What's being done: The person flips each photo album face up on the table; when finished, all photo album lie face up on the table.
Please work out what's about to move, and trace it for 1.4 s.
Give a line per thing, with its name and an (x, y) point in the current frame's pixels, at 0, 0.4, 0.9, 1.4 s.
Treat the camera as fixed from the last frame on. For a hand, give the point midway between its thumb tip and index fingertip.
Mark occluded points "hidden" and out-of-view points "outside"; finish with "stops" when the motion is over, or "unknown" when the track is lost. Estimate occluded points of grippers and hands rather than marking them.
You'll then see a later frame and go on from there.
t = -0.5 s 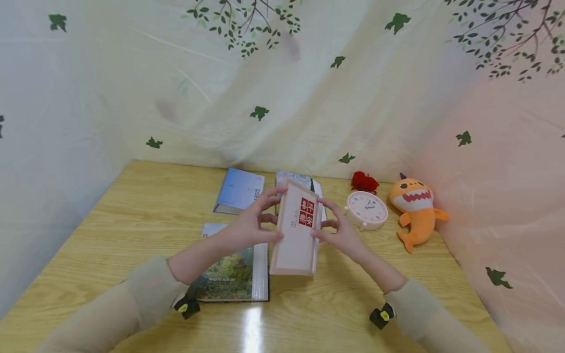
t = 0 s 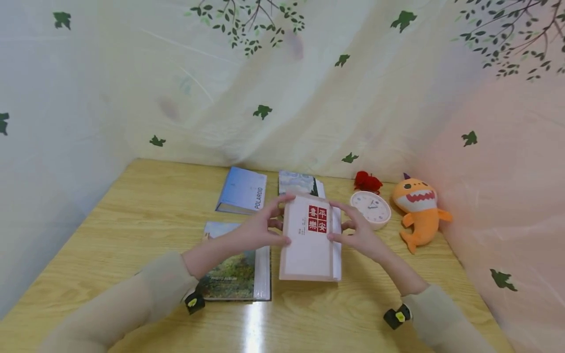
pale pink photo album with red Chinese characters: (310, 237) (316, 248) (313, 259) (312, 262)
left hand: (293, 218) (295, 226) (294, 237) (290, 241)
right hand: (329, 219) (333, 224) (330, 238) (324, 242)

